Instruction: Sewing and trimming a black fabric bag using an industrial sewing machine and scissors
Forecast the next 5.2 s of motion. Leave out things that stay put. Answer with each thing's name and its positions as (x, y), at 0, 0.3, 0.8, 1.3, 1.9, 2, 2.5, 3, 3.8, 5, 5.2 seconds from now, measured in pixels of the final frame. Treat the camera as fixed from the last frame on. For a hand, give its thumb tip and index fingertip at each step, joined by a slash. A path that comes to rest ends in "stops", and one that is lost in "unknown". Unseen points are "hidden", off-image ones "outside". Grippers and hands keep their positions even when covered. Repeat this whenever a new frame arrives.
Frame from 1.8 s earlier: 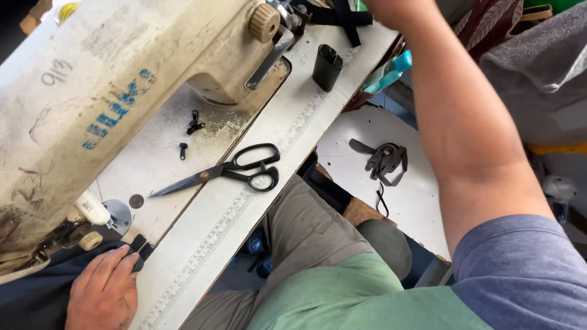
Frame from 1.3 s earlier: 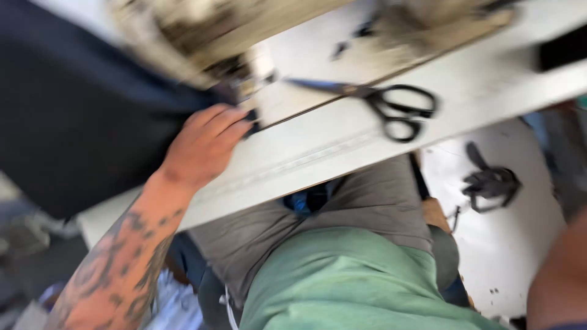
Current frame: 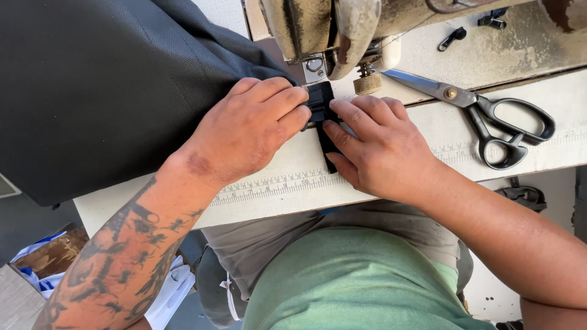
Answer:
black fabric bag: (105, 87) (108, 86) (95, 85) (93, 80) (96, 80) (97, 80) (89, 75) (89, 73) (85, 69) (76, 58) (75, 57)
short black fabric strip: (327, 128) (328, 129) (329, 129) (323, 130) (327, 130) (327, 131) (326, 130) (320, 131) (318, 131) (315, 104) (315, 101)
left hand: (289, 119)/(299, 118) (292, 118)/(300, 115) (300, 118)/(305, 111) (295, 120)/(301, 115) (294, 123)/(301, 118) (295, 123)/(300, 118) (295, 122)/(304, 112) (296, 122)/(305, 113) (295, 122)/(303, 111) (283, 90)/(300, 78) (285, 86)/(304, 72)
right hand: (328, 153)/(329, 124) (331, 154)/(329, 125) (347, 157)/(354, 103) (343, 187)/(335, 109) (329, 190)/(328, 139) (329, 189)/(329, 140) (349, 191)/(338, 107) (345, 197)/(324, 109) (333, 196)/(315, 106) (322, 161)/(310, 73) (321, 158)/(311, 72)

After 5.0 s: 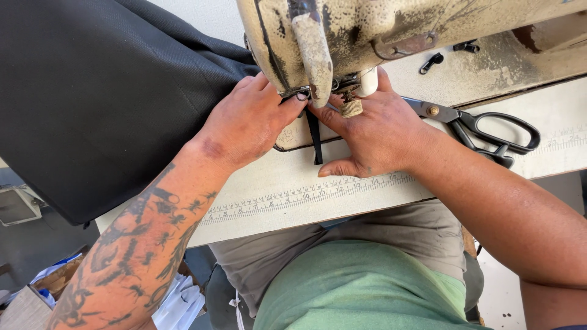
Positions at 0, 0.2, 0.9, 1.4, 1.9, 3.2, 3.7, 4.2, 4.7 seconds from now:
black fabric bag: (108, 96) (108, 95) (105, 94) (104, 119) (91, 118) (100, 109) stops
short black fabric strip: (314, 126) (314, 123) (312, 120) (311, 122) (312, 119) (316, 116) (316, 114) (316, 112) (317, 117)
right hand: (322, 177)/(308, 99) (321, 174)/(309, 97) (319, 173)/(307, 94) (318, 176)/(308, 94) (317, 177)/(307, 94) (557, 64)/(565, 114) (562, 67)/(585, 89) (566, 75)/outside (563, 71)/outside

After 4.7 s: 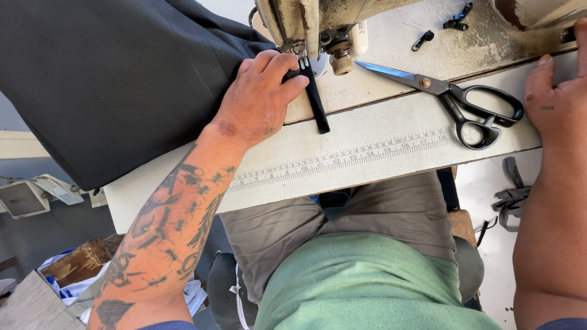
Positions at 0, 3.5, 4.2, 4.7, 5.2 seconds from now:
left hand: (279, 91)/(301, 81) (279, 83)/(302, 75) (285, 83)/(287, 85) (291, 74)/(290, 80) (294, 82)/(295, 55)

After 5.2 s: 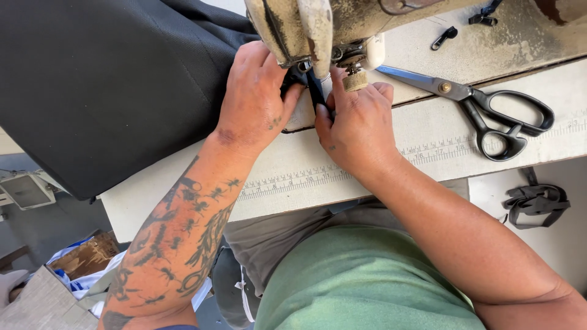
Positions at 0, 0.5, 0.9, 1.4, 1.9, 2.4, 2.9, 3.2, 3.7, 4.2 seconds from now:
black fabric bag: (108, 82) (105, 77) (97, 75) (86, 77) (89, 74) (98, 76) (100, 77) (101, 75) (93, 78) (91, 78)
short black fabric strip: (317, 97) (315, 91) (311, 80) (311, 77) (311, 73) (315, 95) (314, 92) (313, 82) (315, 107) (313, 106)
left hand: (295, 84)/(295, 55) (295, 81)/(303, 67) (291, 86)/(297, 80) (293, 84)/(295, 78) (293, 79)/(294, 78) (300, 83)/(304, 69) (302, 83)/(306, 69) (303, 83)/(303, 70) (306, 85)/(301, 76) (295, 85)/(295, 69)
right hand: (321, 106)/(332, 67) (323, 105)/(321, 96) (323, 108)/(313, 78) (321, 108)/(311, 75) (324, 110)/(315, 76) (326, 114)/(323, 85) (321, 121)/(319, 86) (323, 119)/(317, 88) (309, 155)/(312, 94) (305, 167)/(315, 94)

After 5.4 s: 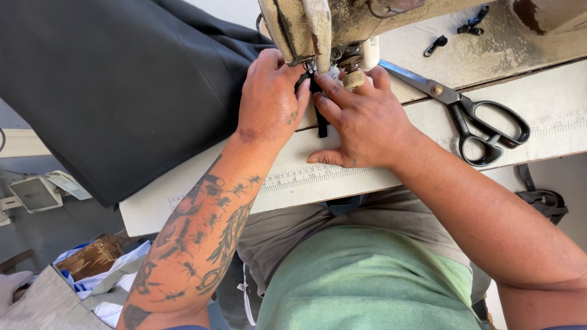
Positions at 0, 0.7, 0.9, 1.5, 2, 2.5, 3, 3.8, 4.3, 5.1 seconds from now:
black fabric bag: (124, 84) (120, 100) (119, 104) (115, 107) (116, 109) (117, 109) (118, 112) (125, 108) stops
short black fabric strip: (318, 106) (317, 107) (316, 108) (316, 110) (316, 110) (316, 109) (316, 109) (318, 93) stops
left hand: (305, 81)/(302, 73) (300, 89)/(299, 75) (299, 87)/(295, 83) (299, 83)/(295, 82) (300, 81)/(296, 81) (302, 77)/(296, 79) (304, 75)/(299, 76) (303, 76)/(299, 79) (299, 75)/(298, 78) (300, 67)/(298, 76)
right hand: (308, 163)/(318, 94) (310, 170)/(320, 98) (312, 170)/(322, 98) (311, 168)/(320, 98) (310, 168)/(319, 98) (309, 169)/(317, 99) (307, 166)/(318, 101) (450, 242)/(470, 173) unknown

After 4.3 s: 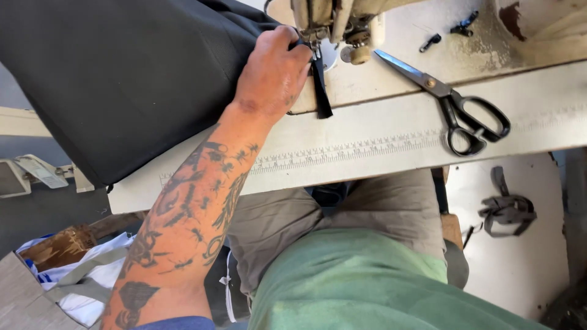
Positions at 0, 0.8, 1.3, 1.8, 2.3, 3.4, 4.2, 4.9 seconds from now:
short black fabric strip: (319, 82) (318, 80) (320, 75) (318, 63) (316, 73) (313, 66) (321, 69) (323, 76)
left hand: (302, 62)/(301, 64) (303, 55)/(300, 63) (300, 55)/(303, 52) (306, 60)/(300, 59) (307, 57)/(303, 55) (304, 54)/(300, 50) (303, 77)/(309, 59) (294, 78)/(312, 63)

